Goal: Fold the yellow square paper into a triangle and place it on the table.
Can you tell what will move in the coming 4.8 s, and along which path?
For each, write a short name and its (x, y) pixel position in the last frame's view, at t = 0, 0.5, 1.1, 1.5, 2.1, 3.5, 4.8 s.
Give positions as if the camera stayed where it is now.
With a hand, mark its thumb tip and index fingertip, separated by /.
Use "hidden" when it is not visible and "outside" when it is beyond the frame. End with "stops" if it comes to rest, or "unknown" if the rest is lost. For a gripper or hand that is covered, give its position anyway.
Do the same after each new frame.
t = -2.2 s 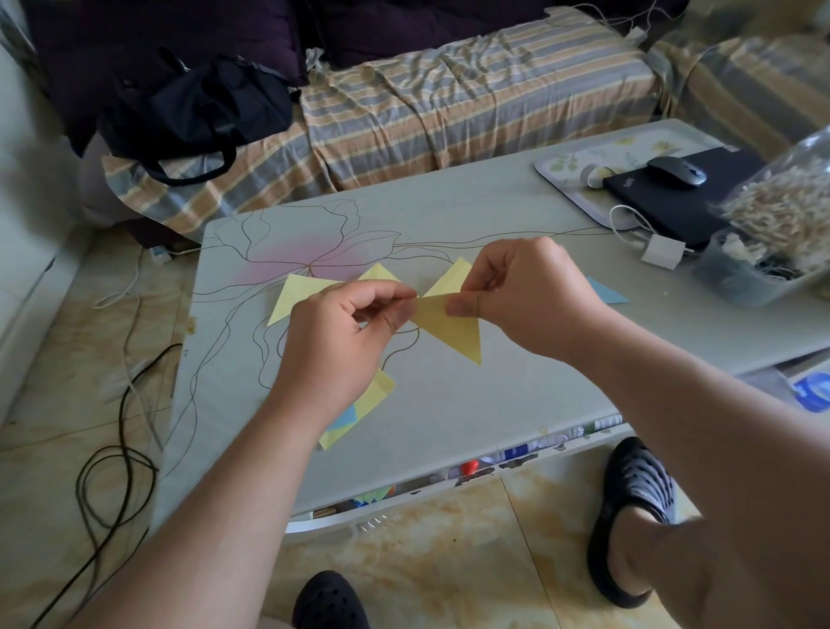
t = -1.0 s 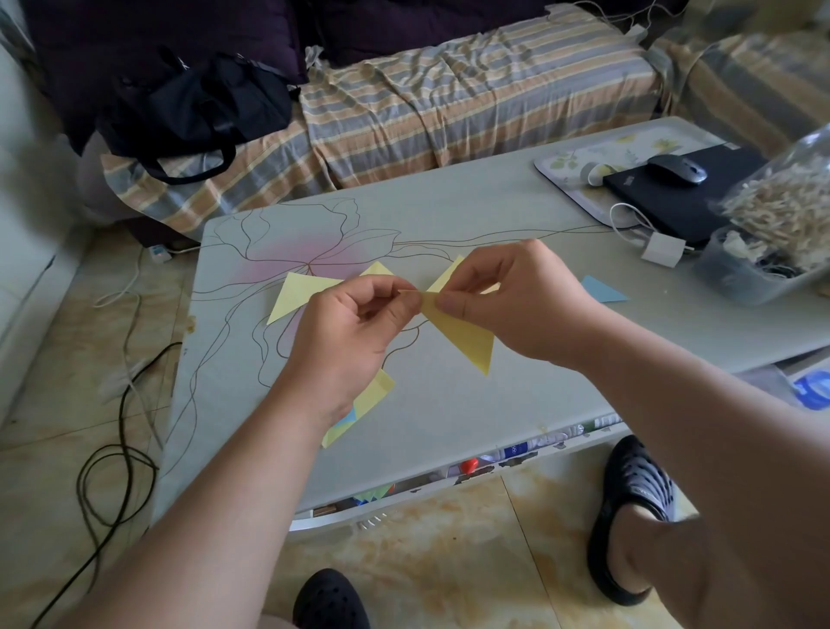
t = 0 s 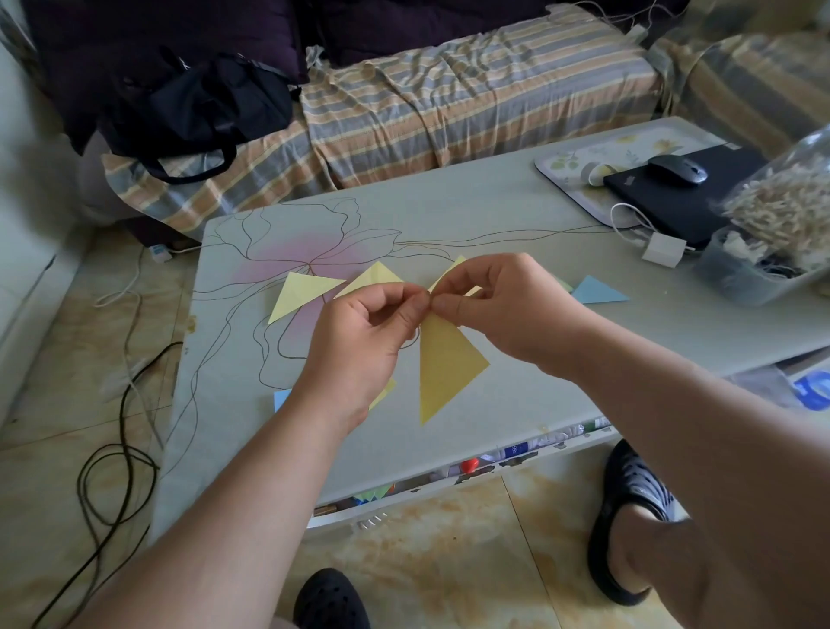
yellow paper folded into a triangle: (447, 362) (451, 359) (453, 362) (455, 349) (455, 337) (475, 315) (473, 302)
left hand: (424, 299)/(428, 298) (432, 308)/(439, 311) (435, 307)/(444, 311) (442, 309)/(448, 314) (438, 311)/(443, 318) (439, 338)/(446, 340) (397, 292)/(397, 309)
right hand: (435, 299)/(442, 304) (439, 299)/(445, 314) (440, 293)/(441, 304) (446, 280)/(444, 292) (453, 268)/(451, 284) (480, 249)/(479, 259) (498, 250)/(501, 252)

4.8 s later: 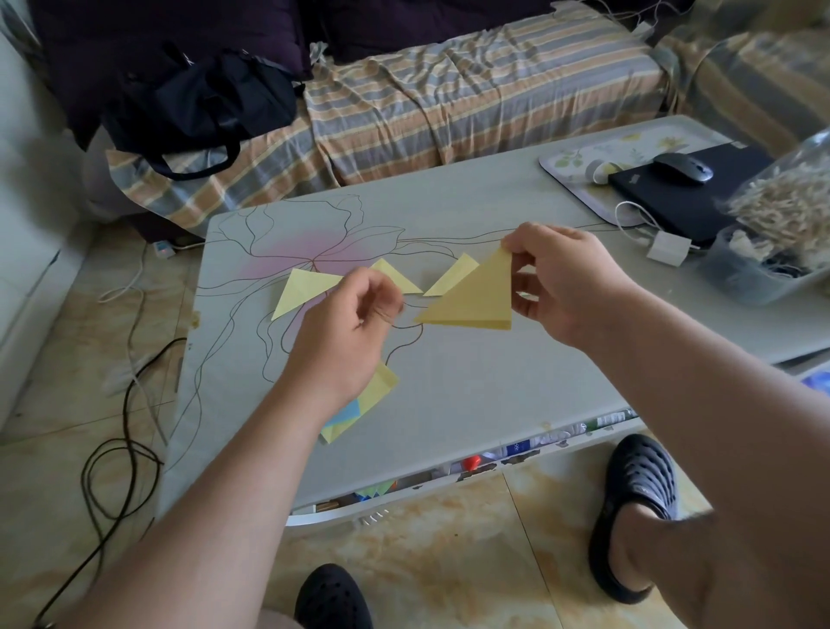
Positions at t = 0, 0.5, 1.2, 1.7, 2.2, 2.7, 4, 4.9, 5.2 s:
yellow paper folded into a triangle: (477, 300) (445, 293) (421, 298) (404, 328) (427, 309) (427, 345) (470, 271) (498, 258) (477, 258)
left hand: (402, 288)/(402, 306) (432, 299)/(426, 296) (420, 300)/(399, 267) (431, 314)/(431, 312) (393, 295)/(398, 299) (415, 309)/(419, 314) (446, 314)/(448, 292) (470, 301)/(473, 289) (445, 299)/(450, 289)
right hand: (503, 247)/(506, 249) (479, 272)/(478, 277) (470, 280)/(467, 287) (445, 307)/(441, 313) (477, 277)/(472, 290) (454, 330)/(460, 332) (504, 286)/(503, 301) (539, 257)/(553, 263) (569, 240)/(575, 248)

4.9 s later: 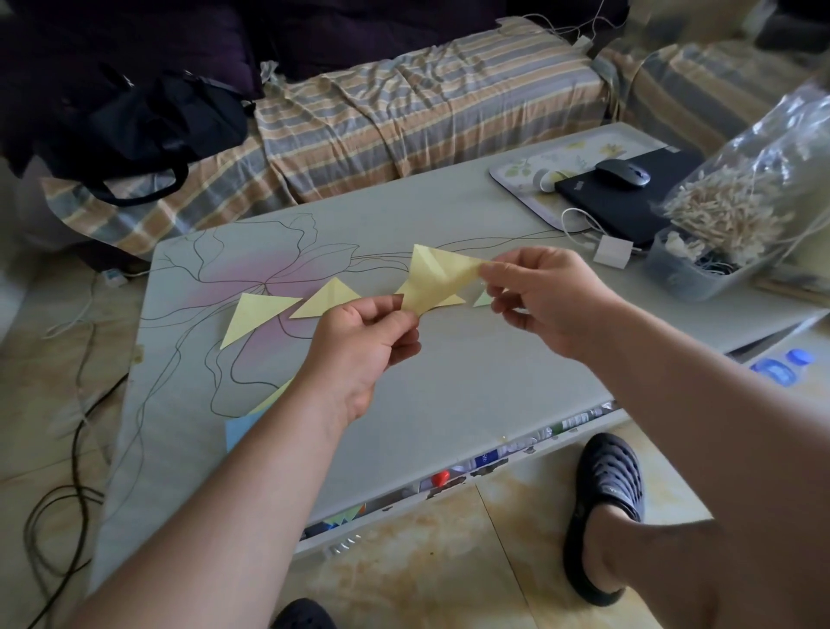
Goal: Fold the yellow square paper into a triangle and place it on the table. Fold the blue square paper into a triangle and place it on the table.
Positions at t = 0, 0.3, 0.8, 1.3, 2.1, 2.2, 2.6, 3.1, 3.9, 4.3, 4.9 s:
yellow paper folded into a triangle: (434, 275) (415, 276) (432, 284) (413, 286) (433, 305) (430, 306) (450, 314) stops
blue square paper: (240, 431) (240, 431) (240, 431) (240, 431) (240, 431) (240, 431) (240, 431) (240, 431) (239, 441) (240, 441) (156, 328)
left hand: (413, 319)/(416, 307) (389, 318)/(392, 308) (400, 309)/(403, 304) (421, 310)/(411, 319) (397, 316)/(402, 331) (395, 322)/(400, 333) (412, 331)/(416, 341) (424, 337)/(421, 348) (253, 450)/(241, 413) (249, 446)/(233, 425) (268, 311)/(276, 287)
right hand: (477, 271)/(490, 276) (506, 253)/(511, 260) (475, 300)/(478, 310) (443, 311)/(444, 323) (467, 328)/(474, 339) (469, 328)/(476, 337) (502, 326)/(494, 335) (460, 349)/(460, 336) (338, 408)/(339, 385) (351, 413)/(340, 394) (316, 320)/(313, 323)

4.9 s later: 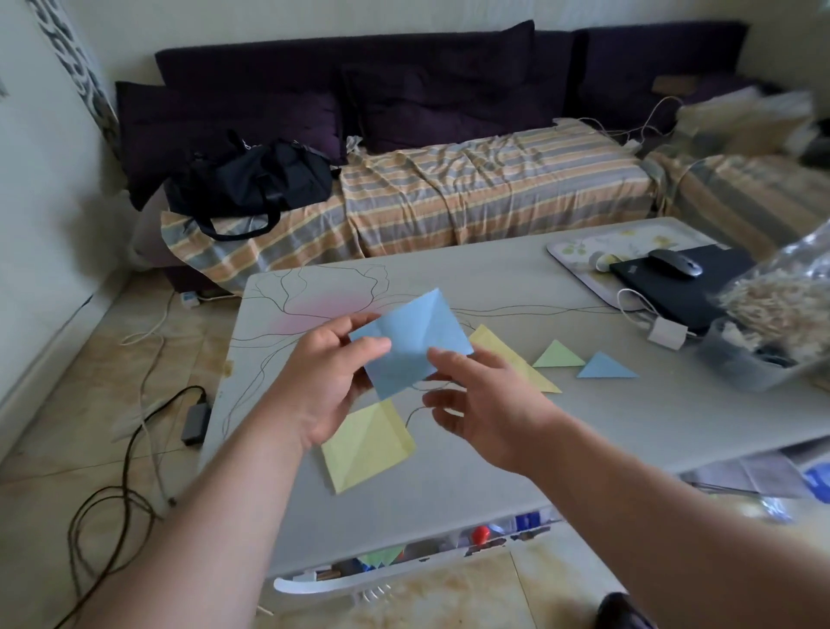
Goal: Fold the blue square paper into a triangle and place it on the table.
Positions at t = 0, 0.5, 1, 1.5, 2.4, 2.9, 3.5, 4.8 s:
blue square paper: (411, 342) (462, 345) (476, 334) (463, 386) (454, 352) (422, 327) (458, 350) (468, 394)
left hand: (386, 345)/(394, 326) (410, 341)/(430, 331) (448, 345)/(436, 327) (442, 373)/(452, 373) (432, 366)/(430, 335) (433, 359)/(440, 346) (434, 359)/(437, 344) (470, 370)/(469, 362)
right hand: (427, 357)/(423, 360) (472, 364)/(479, 354) (467, 390)/(476, 376) (468, 435)/(469, 412) (491, 371)/(476, 333) (464, 403)/(441, 352) (465, 385)/(467, 371) (461, 392)/(491, 382)

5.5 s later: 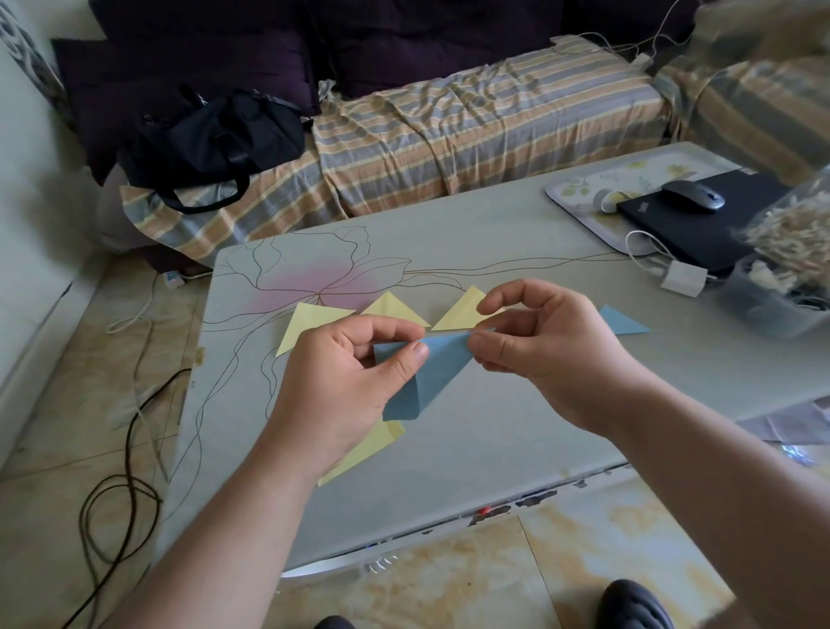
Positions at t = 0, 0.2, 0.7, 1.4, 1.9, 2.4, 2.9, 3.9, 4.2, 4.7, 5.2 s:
blue square paper: (427, 372) (428, 372) (429, 363) (429, 367) (432, 370) (422, 358) (423, 352) (426, 360) (428, 323) (428, 323) (426, 329)
left hand: (424, 343)/(421, 327) (423, 345)/(421, 329) (422, 339)/(420, 325) (423, 340)/(421, 331) (433, 340)/(427, 328) (418, 327)/(415, 315) (413, 322)/(408, 312) (415, 327)/(412, 320) (452, 347)/(427, 315) (452, 347)/(436, 325) (444, 356)/(443, 342)
right hand: (472, 341)/(485, 318) (475, 337)/(485, 312) (463, 341)/(449, 325) (460, 323)/(461, 331) (444, 347)/(430, 349) (443, 347)/(455, 362) (432, 354)/(445, 370) (442, 351)/(452, 367) (448, 334)/(463, 350) (448, 344)/(467, 356) (455, 340)/(466, 350)

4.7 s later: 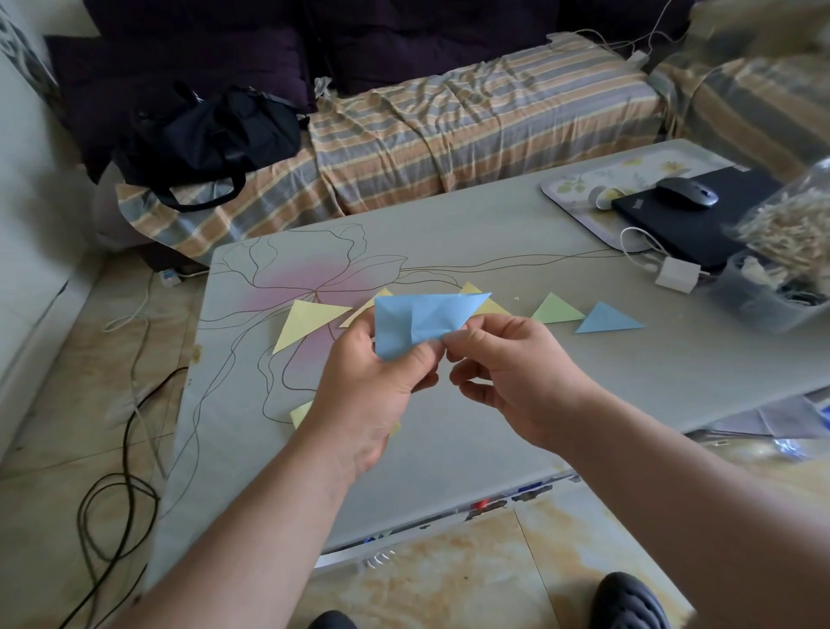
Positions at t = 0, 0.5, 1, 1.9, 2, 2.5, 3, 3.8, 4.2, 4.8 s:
blue square paper: (423, 319) (421, 325) (421, 323) (417, 324) (418, 330) (422, 354) (432, 363) (433, 359) (429, 381) (451, 391)
left hand: (446, 342)/(431, 321) (439, 352)/(438, 337) (436, 350)/(433, 331) (431, 352)/(421, 333) (433, 355)/(422, 330) (412, 308)/(407, 303) (434, 354)/(434, 354) (409, 340)/(404, 343) (403, 366)/(397, 369) (428, 395)/(423, 394)
right hand: (442, 340)/(461, 351) (449, 336)/(460, 346) (448, 334)/(470, 347) (479, 302)/(477, 304) (484, 303)/(483, 281) (456, 349)/(456, 349) (450, 353)/(450, 355) (459, 345)/(463, 350) (455, 368)/(482, 358) (435, 398)/(423, 359)

